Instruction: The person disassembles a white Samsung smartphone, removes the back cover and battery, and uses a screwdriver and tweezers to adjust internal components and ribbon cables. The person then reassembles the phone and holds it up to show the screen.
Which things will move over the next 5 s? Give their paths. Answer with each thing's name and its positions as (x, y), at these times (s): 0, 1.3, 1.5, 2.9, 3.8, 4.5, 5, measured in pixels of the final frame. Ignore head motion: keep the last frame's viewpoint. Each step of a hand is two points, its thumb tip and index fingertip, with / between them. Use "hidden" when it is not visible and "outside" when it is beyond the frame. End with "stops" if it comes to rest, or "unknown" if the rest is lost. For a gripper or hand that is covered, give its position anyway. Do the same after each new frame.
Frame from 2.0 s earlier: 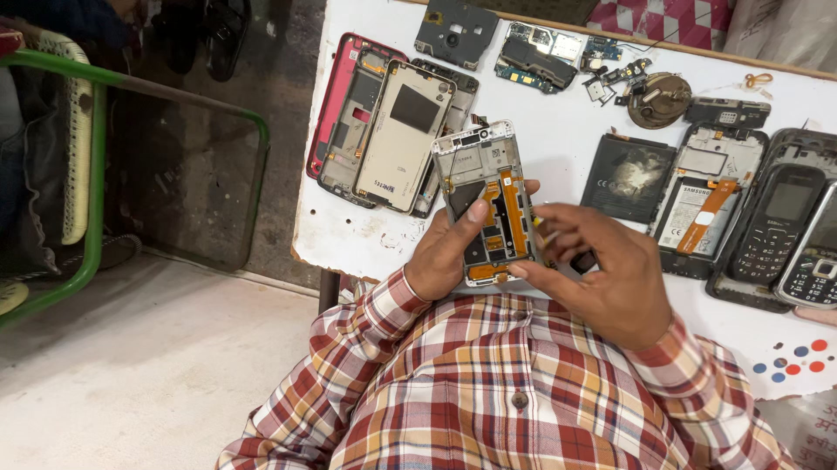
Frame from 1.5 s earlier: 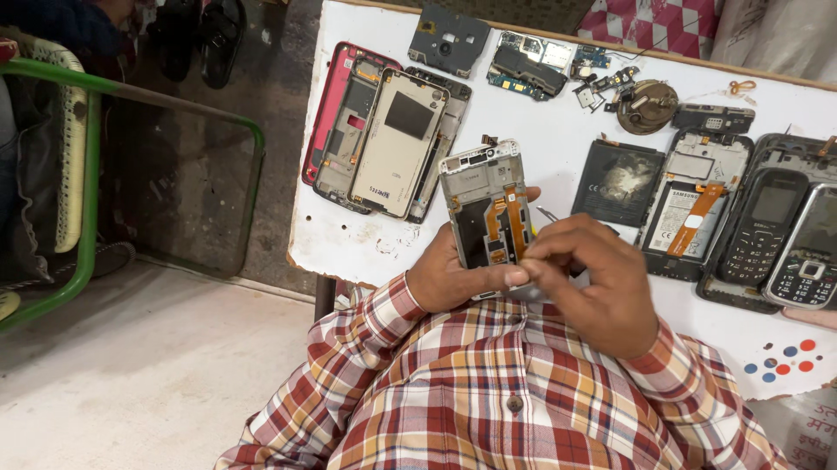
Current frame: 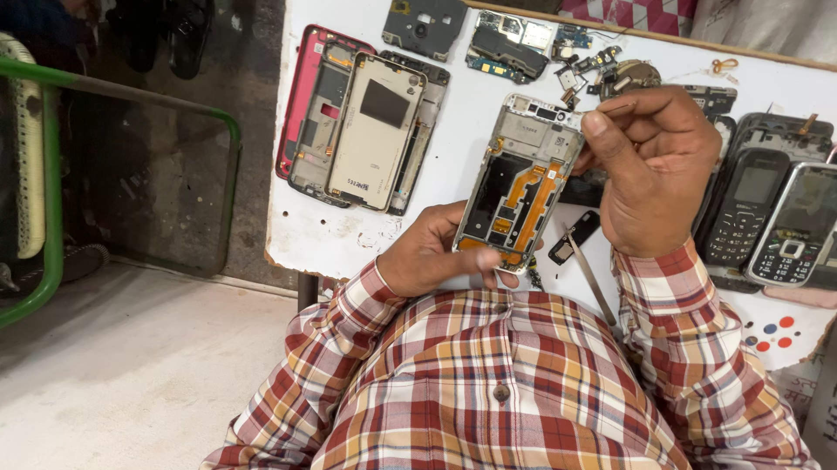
white phone chassis with orange ribbon cables: (518, 183) (516, 179) (517, 176) (481, 149) (478, 150) stops
left hand: (491, 253)/(517, 228) (460, 195)/(509, 217) (462, 194)/(509, 215) (443, 186)/(488, 190) (445, 189)/(486, 192) (435, 183)/(480, 181) (447, 189)/(485, 194)
right hand: (597, 114)/(606, 116) (586, 114)/(595, 114) (585, 116)/(594, 114) (546, 208)/(528, 127) (524, 234)/(518, 203) (501, 217)/(504, 200) (534, 177)/(516, 194)

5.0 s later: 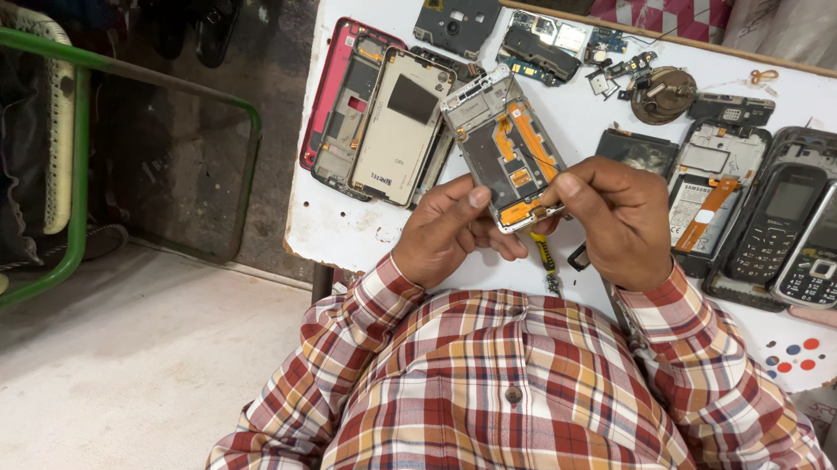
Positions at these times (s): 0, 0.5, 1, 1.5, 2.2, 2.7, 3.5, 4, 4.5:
white phone chassis with orange ribbon cables: (506, 149) (507, 153) (496, 150) (495, 157) (491, 136) (485, 125) (493, 124) (496, 133) (500, 131)
left hand: (476, 189)/(513, 196) (466, 181)/(507, 192) (486, 205)/(513, 205) (476, 196)/(510, 199) (490, 213)/(509, 189) (504, 217)/(505, 197) (507, 219)/(512, 189) (499, 205)/(510, 182) (485, 195)/(506, 191)
right hand: (566, 181)/(546, 198) (547, 221)/(535, 195) (556, 218)/(550, 199) (559, 193)/(545, 192) (556, 209)/(540, 197) (561, 198)/(597, 154) (533, 201)/(535, 184) (560, 182)/(545, 169) (550, 191)/(539, 179)

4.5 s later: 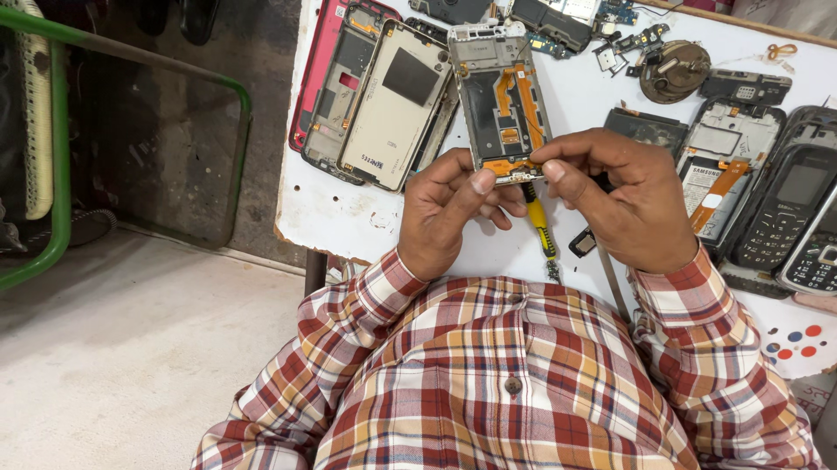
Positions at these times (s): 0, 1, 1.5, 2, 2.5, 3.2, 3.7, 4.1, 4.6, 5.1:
white phone chassis with orange ribbon cables: (498, 104) (517, 96) (533, 100) (534, 100) (539, 99) (535, 98) (534, 97) (530, 87) (522, 98) (518, 92)
left hand: (483, 175)/(504, 169) (500, 189)/(515, 173) (502, 190)/(519, 174) (503, 188)/(520, 179) (506, 190)/(521, 178) (495, 176)/(521, 168) (491, 173)/(519, 165) (508, 189)/(524, 169) (509, 193)/(523, 175) (501, 186)/(516, 178)
right hand: (552, 169)/(540, 156) (536, 172)/(539, 165) (549, 175)/(546, 175) (555, 172)/(549, 173) (558, 173)/(550, 176) (564, 160)/(547, 156) (554, 182)/(550, 150) (547, 179)/(554, 160) stops

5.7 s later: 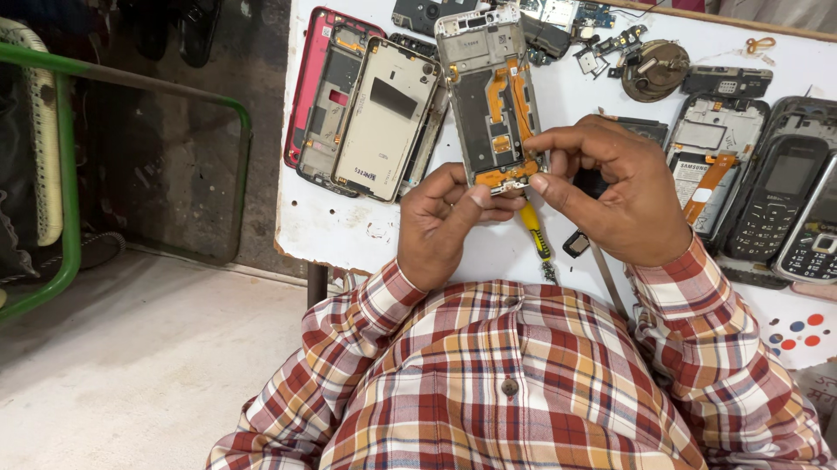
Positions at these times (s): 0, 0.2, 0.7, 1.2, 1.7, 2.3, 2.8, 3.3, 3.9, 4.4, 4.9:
white phone chassis with orange ribbon cables: (490, 102) (495, 100) (482, 107) (452, 147) (447, 147) (451, 144) (448, 143) (451, 145) (448, 146) (448, 145) (446, 138)
tiny copper-colored phone component: hidden hidden hidden hidden hidden hidden hidden hidden (559, 155) (559, 155) (519, 188)
left hand: (478, 189)/(494, 182) (471, 184)/(491, 176) (500, 204)/(502, 184) (510, 216)/(510, 189) (505, 207)/(513, 192) (494, 196)/(506, 186) (494, 198)/(505, 186) (497, 205)/(507, 189) (494, 206)/(503, 185) (493, 206)/(502, 184) (494, 196)/(508, 189)
right hand: (536, 184)/(530, 147) (539, 182)/(531, 136) (524, 189)/(533, 165) (518, 188)/(532, 169) (518, 181)/(532, 174) (587, 144)/(583, 131) (607, 150)/(588, 72) (630, 136)/(608, 48) (666, 101)/(647, 82) (571, 158)/(580, 146) (532, 192)/(534, 182)

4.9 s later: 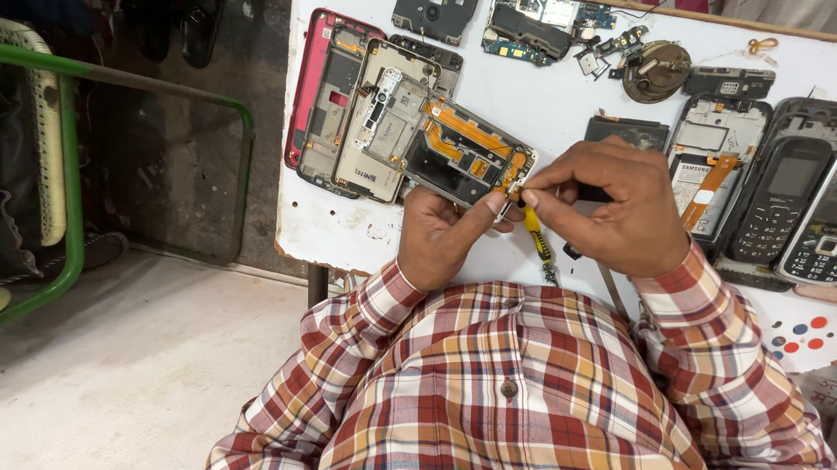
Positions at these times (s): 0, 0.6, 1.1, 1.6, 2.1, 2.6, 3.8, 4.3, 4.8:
white phone chassis with orange ribbon cables: (446, 141) (444, 141) (438, 145) (433, 151) (426, 157) (420, 144) stops
left hand: (494, 199)/(508, 191) (508, 215)/(509, 196) (503, 213)/(503, 198) (502, 211)/(503, 195) (498, 207)/(497, 191) (491, 196)/(491, 184) stops
right hand: (532, 195)/(533, 185) (530, 205)/(529, 189) (531, 211)/(526, 197) (522, 224)/(521, 211) (524, 210)/(516, 204) (536, 212)/(517, 201) (521, 208)/(516, 205) (528, 203)/(520, 204) (528, 203)/(524, 199)

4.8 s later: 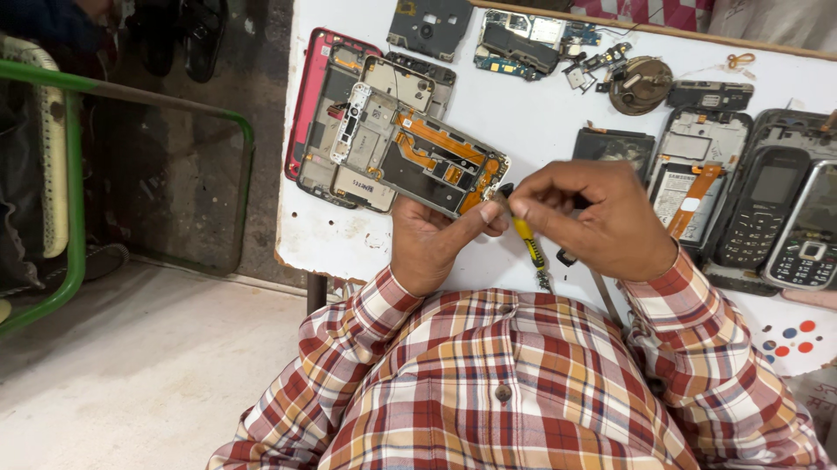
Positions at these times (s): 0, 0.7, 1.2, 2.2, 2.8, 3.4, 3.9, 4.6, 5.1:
white phone chassis with orange ribbon cables: (421, 153) (430, 153) (476, 175) (507, 135) (505, 140) (485, 125) (475, 122) (479, 117) (481, 124)
left hand: (487, 207)/(485, 192) (494, 215)/(493, 202) (512, 248)/(516, 229) (500, 227)/(465, 139) (488, 217)/(473, 137) (469, 197)/(460, 133) (464, 199)/(452, 135) (467, 199)/(457, 135) (451, 186)/(458, 134)
right hand: (521, 209)/(517, 205) (714, 96)/(718, 78) (524, 211)/(523, 146) (525, 192)/(527, 171) (516, 200)/(517, 181) (530, 193)/(532, 172) (511, 214)/(508, 196) (510, 209)/(509, 189) (533, 178)/(535, 160)

